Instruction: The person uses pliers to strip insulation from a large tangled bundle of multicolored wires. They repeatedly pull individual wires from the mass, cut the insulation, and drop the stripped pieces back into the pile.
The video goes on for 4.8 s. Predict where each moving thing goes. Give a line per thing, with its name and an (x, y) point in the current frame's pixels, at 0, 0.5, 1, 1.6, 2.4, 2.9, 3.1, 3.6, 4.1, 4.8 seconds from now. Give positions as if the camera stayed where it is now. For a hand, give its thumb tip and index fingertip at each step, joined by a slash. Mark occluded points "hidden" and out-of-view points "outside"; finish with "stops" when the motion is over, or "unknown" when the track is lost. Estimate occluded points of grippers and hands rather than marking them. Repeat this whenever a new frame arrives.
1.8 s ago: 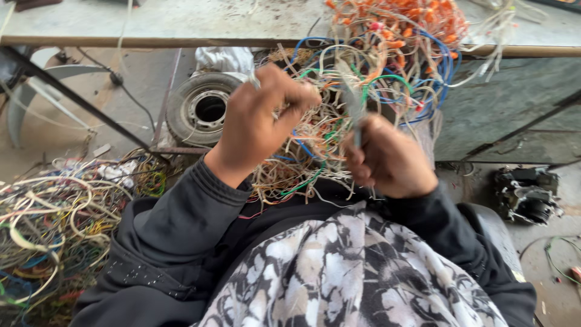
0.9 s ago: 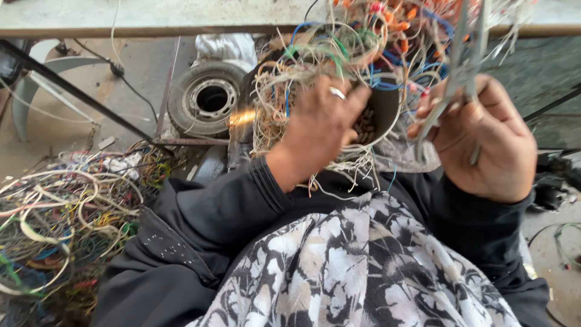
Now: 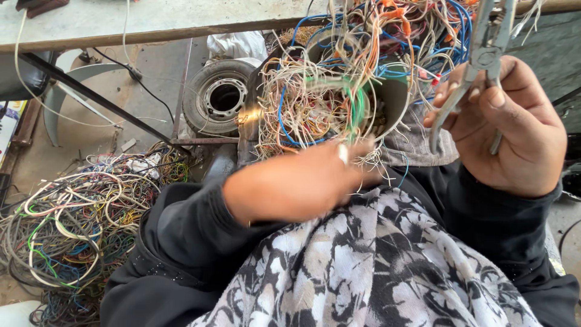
metal long-nose pliers: (485, 58) (481, 55) (483, 59) (435, 77) (413, 87) (417, 82) (412, 83) (407, 85) (379, 90) (353, 98)
tangled bundle of multicolored wires: (340, 91) (337, 100) (357, 98) (358, 101) (365, 101) (358, 103) (358, 100) (358, 103) (354, 101) (359, 98)
left hand: (340, 197)/(379, 175) (306, 77)/(300, 30) (325, 126)/(311, 113) (327, 56)/(329, 46) (348, 99)/(345, 91) (338, 92)/(339, 84) (335, 83)/(337, 72) (332, 83)/(336, 79) (327, 43)/(321, 34) (338, 66)/(336, 56)
right hand: (498, 91)/(486, 98) (494, 91)/(485, 98) (494, 92)/(481, 101) (452, 103)/(444, 104) (433, 110)/(417, 99) (436, 103)/(427, 97) (429, 105)/(416, 97) (425, 107)/(411, 97) (396, 113)/(383, 102) (373, 119)/(351, 109)

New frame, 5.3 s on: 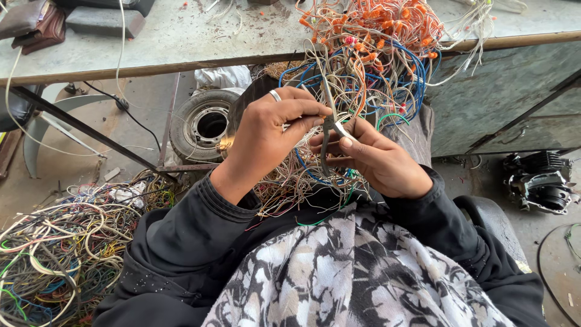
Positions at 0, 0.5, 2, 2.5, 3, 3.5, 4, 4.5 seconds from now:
metal long-nose pliers: (330, 122) (330, 125) (355, 112) (411, 89) (415, 84) (368, 104) (332, 124) (336, 129)
left hand: (318, 119)/(324, 109) (319, 119)/(324, 111) (304, 95)/(299, 87) (303, 91)/(307, 74) (323, 93)/(308, 87) (309, 72)/(302, 63) (295, 74)/(293, 63) (330, 122)/(328, 113)
right hand: (347, 138)/(327, 130) (350, 133)/(326, 132) (355, 131)/(349, 124) (410, 113)/(404, 105) (416, 112)/(417, 100) (364, 129)/(363, 118) (340, 144)/(337, 137) (340, 148)/(333, 136)

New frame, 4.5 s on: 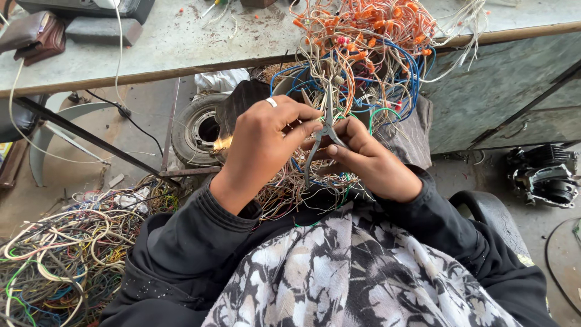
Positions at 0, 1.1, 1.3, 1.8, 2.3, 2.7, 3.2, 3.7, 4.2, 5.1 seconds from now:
metal long-nose pliers: (327, 129) (324, 122) (323, 120) (322, 118) (326, 120) (325, 115) (324, 117) (321, 114) (328, 118) (324, 113)
left hand: (318, 122)/(316, 114) (310, 119)/(312, 109) (307, 117)/(312, 109) (308, 110)/(310, 102) (312, 110)/(309, 101) (306, 108)/(304, 98) (313, 115)/(309, 104) (308, 111)/(306, 102) (311, 119)/(310, 108) (305, 114)/(302, 103)
right hand: (332, 147)/(324, 135) (331, 135)/(323, 130) (328, 137)/(315, 140) (328, 140)/(323, 131) (332, 145)/(317, 127) (332, 144)/(326, 138) (330, 148)/(321, 130) (334, 137)/(317, 127) (346, 120)/(332, 138) (334, 131)/(316, 125)

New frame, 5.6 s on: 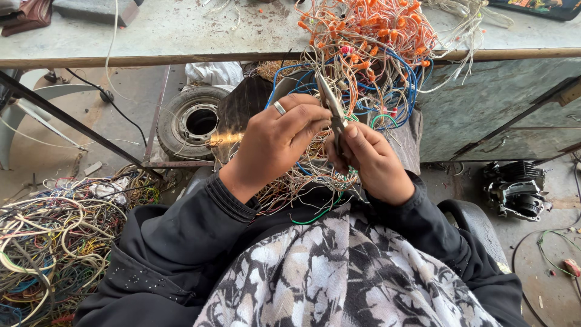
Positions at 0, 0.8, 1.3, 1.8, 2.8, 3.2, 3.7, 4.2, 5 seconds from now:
metal long-nose pliers: (338, 118) (380, 112) (470, 86) (483, 81) (333, 124) (331, 131) (329, 134) (331, 127) (326, 95)
tangled bundle of multicolored wires: (333, 122) (333, 122) (333, 122) (343, 123) stops
left hand: (325, 123)/(324, 113) (301, 102)/(301, 97) (308, 82)/(314, 70) (354, 87)/(349, 78) (322, 72)/(323, 63) (320, 111)/(325, 100) (311, 129)/(321, 120) (317, 132)/(323, 119) (297, 99)/(309, 87)
right hand: (352, 124)/(342, 147) (389, 133)/(361, 129) (479, 116)/(446, 111) (490, 109)/(460, 134) (346, 151)/(326, 140) (345, 154)/(323, 145) (343, 150)/(321, 149) (341, 134)/(337, 159) (339, 109)/(330, 141)

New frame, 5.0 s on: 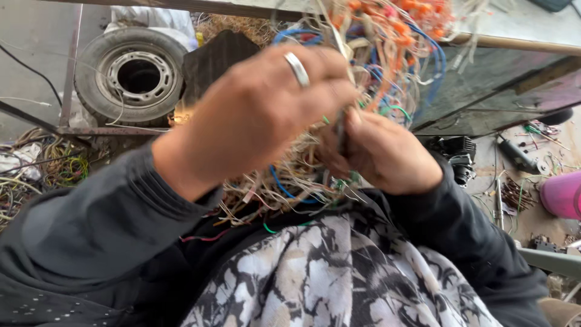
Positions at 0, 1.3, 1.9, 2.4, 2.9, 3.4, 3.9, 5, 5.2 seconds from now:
metal long-nose pliers: (343, 95) (426, 137) (510, 152) (497, 145) (478, 140) (467, 135) (448, 130) (409, 138) (412, 144)
tangled bundle of multicolored wires: (340, 123) (351, 132) (344, 115) (344, 122) (333, 129) (319, 130) (362, 129) (356, 123) (350, 124)
left hand: (322, 105)/(342, 92) (316, 94)/(321, 84) (362, 147)/(341, 93) (362, 98)/(373, 67) (338, 126)/(342, 74) (289, 170)/(259, 125) (353, 223)/(359, 190) (354, 191)/(352, 184) (351, 168)/(362, 149)
right hand: (359, 115)/(341, 150) (433, 170)/(419, 159) (508, 180)/(491, 173) (496, 170)/(484, 170) (479, 162)/(474, 152) (468, 158)/(463, 145) (451, 152)/(445, 141) (416, 165)/(398, 151) (417, 170)/(406, 161)

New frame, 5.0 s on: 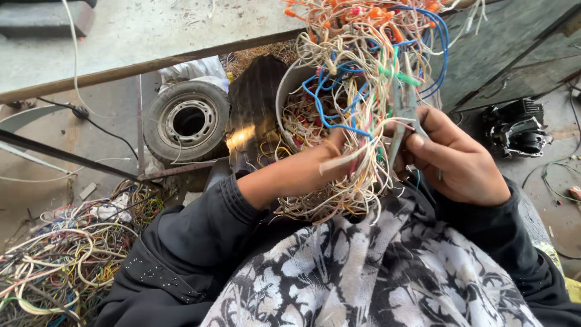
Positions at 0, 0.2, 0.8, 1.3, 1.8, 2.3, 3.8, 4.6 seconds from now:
metal long-nose pliers: (404, 114) (405, 119) (413, 116) (440, 123) (476, 97) (477, 94) (455, 77) (439, 136)
tangled bundle of multicolored wires: (363, 109) (356, 112) (358, 123) (359, 117) (360, 108) (350, 114) (353, 109) (348, 106)
left hand: (363, 176)/(365, 169) (351, 156)/(363, 135) (324, 146)/(340, 130) (324, 162)/(328, 117) (327, 143)/(334, 130) (317, 157)/(282, 126) (314, 186)/(298, 178) (322, 103)/(308, 96)
right hand: (417, 139)/(397, 128) (416, 144)/(403, 138) (426, 145)/(408, 126) (447, 151)/(428, 131) (472, 127)/(469, 116) (478, 115)/(471, 106) (451, 100)/(446, 90) (449, 155)/(448, 138)

